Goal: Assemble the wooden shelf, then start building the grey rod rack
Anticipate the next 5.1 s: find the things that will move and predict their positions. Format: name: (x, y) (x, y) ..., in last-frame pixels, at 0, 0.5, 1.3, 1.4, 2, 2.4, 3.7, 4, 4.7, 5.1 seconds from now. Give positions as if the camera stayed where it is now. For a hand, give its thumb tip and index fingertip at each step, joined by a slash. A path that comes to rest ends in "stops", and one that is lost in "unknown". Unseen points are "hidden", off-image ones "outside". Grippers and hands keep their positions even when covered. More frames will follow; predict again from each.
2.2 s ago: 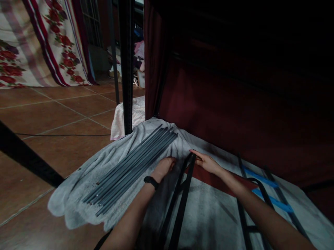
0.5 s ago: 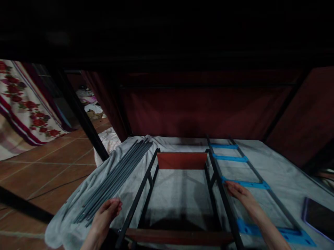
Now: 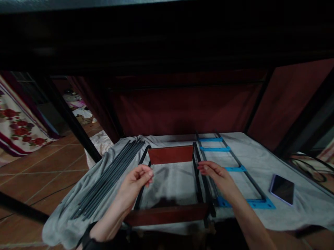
wooden two-tier shelf with black metal frame: (171, 182) (171, 182) (171, 182) (171, 182) (169, 177) (168, 175) (168, 172) (168, 174) (168, 177) (169, 179)
small metal screw: hidden (202, 164) hidden hidden hidden (204, 153) (197, 148) (196, 150) hidden hidden
left hand: (154, 173)/(151, 176) (202, 171)/(199, 168) (189, 150)/(190, 143) (188, 150)/(192, 143) (190, 152)/(196, 146) (192, 152)/(196, 147) stops
right hand: (204, 166)/(198, 165) (207, 156)/(199, 158) (202, 153)/(201, 155) (199, 152)/(198, 154) (197, 154)/(194, 156) (204, 154)/(204, 155) (199, 148)/(196, 148) stops

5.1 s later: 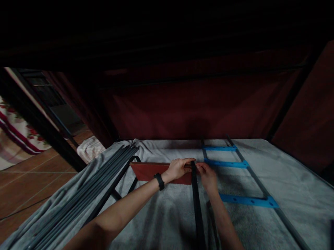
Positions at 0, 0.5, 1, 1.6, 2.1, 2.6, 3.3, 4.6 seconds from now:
right hand: (199, 165)/(195, 166) (197, 164)/(196, 167) (198, 165)/(195, 169) (197, 165)/(195, 168) (198, 163)/(195, 169) (199, 164)/(196, 167) (196, 164)/(194, 168) (196, 178)/(193, 179)

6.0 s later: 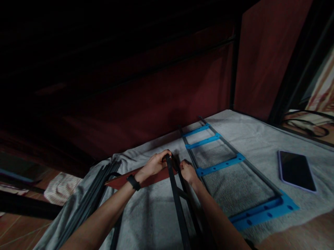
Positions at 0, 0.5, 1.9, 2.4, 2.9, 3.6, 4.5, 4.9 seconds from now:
right hand: (182, 167)/(180, 167) (184, 169)/(181, 166) (184, 169)/(180, 167) (184, 169)/(181, 166) (183, 169)/(180, 167) (184, 173)/(180, 170) stops

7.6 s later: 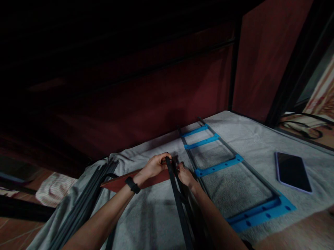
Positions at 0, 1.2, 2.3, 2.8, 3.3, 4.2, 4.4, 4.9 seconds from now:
right hand: (179, 173)/(177, 169) (183, 173)/(180, 166) (181, 175)/(179, 165) (182, 174)/(180, 165) (182, 175)/(179, 166) (183, 175)/(178, 170) (183, 175)/(178, 170) (182, 166)/(178, 167)

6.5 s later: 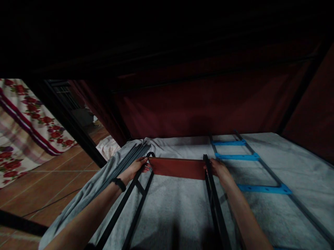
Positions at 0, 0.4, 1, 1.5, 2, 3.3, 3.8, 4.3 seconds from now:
wooden two-tier shelf with black metal frame: (175, 207) (173, 210) (157, 222) (135, 197) (133, 208) (147, 209) (131, 212) (132, 212)
left hand: (150, 159)/(150, 159) (148, 160)/(145, 162) (116, 141)/(115, 143) (55, 150)/(84, 146) (60, 186)/(89, 179) (101, 196)/(101, 176) (86, 196)/(87, 175) (81, 197)/(82, 176)
right hand: (210, 159)/(205, 164) (208, 161)/(207, 162) (226, 144)/(218, 140) (241, 145)/(224, 145) (250, 193)/(230, 182) (275, 201)/(255, 190) (230, 200)/(236, 204) (235, 200)/(236, 204)

